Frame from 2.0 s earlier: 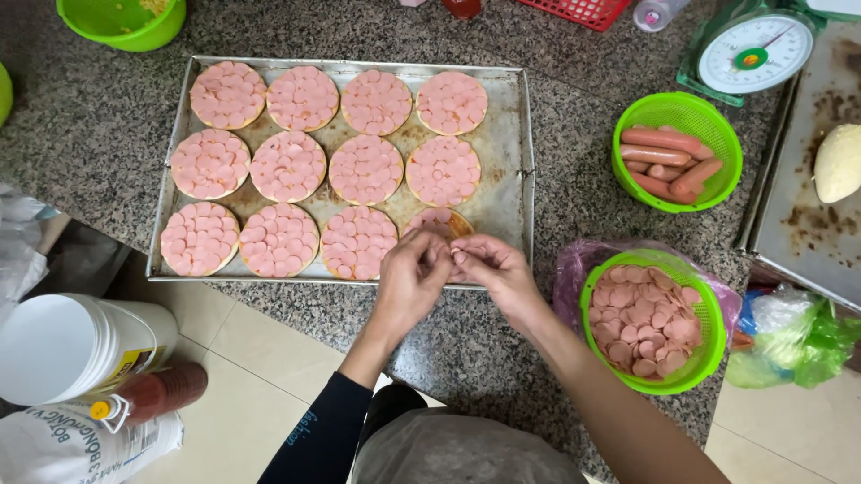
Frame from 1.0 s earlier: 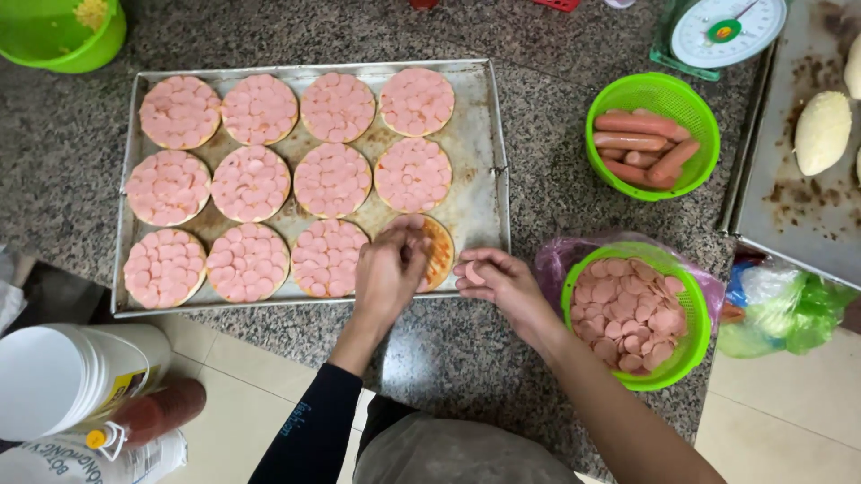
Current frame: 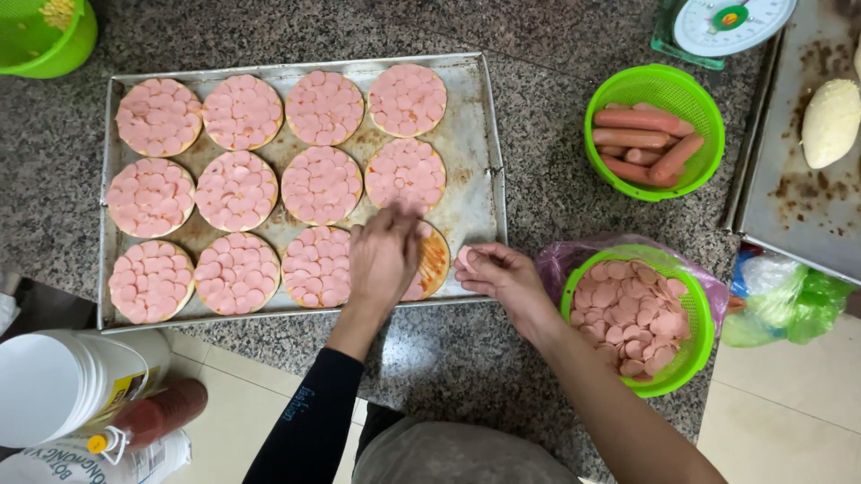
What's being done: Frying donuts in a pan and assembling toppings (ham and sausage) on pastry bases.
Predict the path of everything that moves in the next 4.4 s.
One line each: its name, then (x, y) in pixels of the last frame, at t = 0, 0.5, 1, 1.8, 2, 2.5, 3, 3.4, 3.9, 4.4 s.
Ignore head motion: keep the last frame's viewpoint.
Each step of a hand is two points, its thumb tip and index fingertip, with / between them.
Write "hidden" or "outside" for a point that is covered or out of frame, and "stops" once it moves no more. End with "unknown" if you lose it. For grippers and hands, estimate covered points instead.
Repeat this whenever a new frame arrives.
left hand: (412, 232)/(411, 218) (424, 244)/(429, 233) (416, 239)/(413, 241) (430, 238)/(423, 239) (430, 238)/(424, 239) (444, 257)/(440, 255) (446, 271)/(440, 267) (443, 265)/(439, 262) (435, 261)/(433, 258) (434, 260)/(422, 262)

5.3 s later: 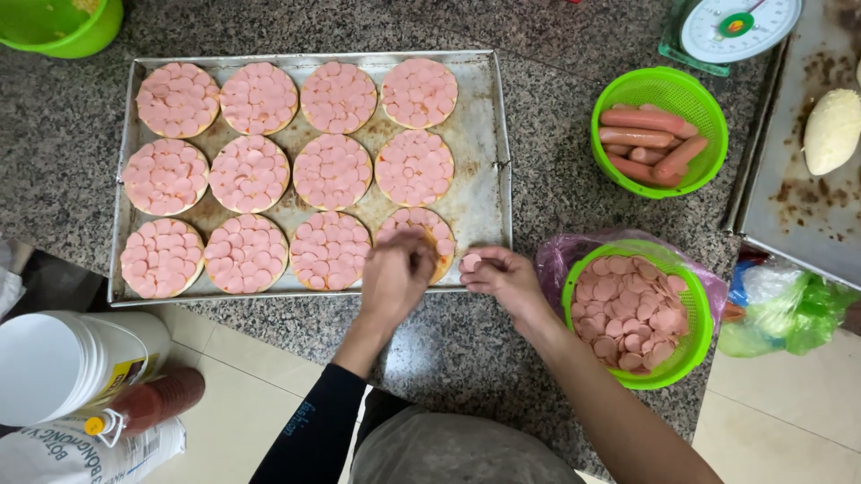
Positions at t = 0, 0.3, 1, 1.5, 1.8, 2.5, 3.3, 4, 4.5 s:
left hand: (428, 253)/(424, 248) (437, 259)/(429, 259) (420, 254)/(416, 251) (426, 272)/(418, 268) (430, 268)/(422, 263) (583, 306)/(576, 299) (607, 323)/(603, 311) (615, 324)/(611, 311) (624, 324)/(618, 311)
right hand: (475, 266)/(467, 253) (478, 266)/(473, 251) (470, 259)/(463, 252) (474, 257)/(465, 254) (484, 253)/(473, 250) (653, 337)/(661, 295) (666, 323)/(668, 295) (675, 307)/(686, 277) (677, 289)/(667, 281)

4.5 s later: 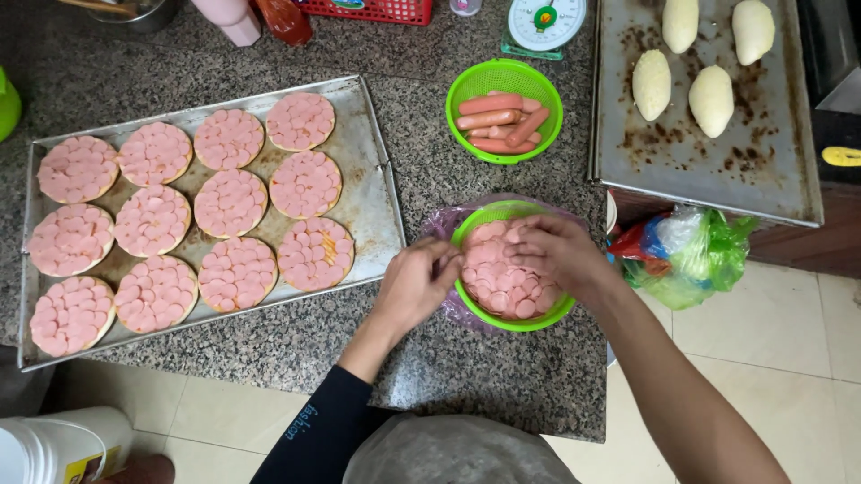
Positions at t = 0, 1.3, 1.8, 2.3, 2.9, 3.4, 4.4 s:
small stack of pink sausage slices: (515, 235) hidden (364, 240) (358, 239) (356, 237) (358, 238) (363, 247)
left hand: (459, 262)/(457, 255) (308, 230)/(307, 233) (309, 225)/(306, 226) (322, 239)/(320, 235) (320, 242)/(322, 233) (318, 247)/(320, 237) (311, 238)/(308, 235)
right hand: (522, 232)/(516, 228) (371, 238)/(364, 234) (361, 243)/(359, 235) (357, 238)/(353, 238) (354, 232)/(351, 238) (353, 240)/(352, 237) (364, 246)/(358, 243)

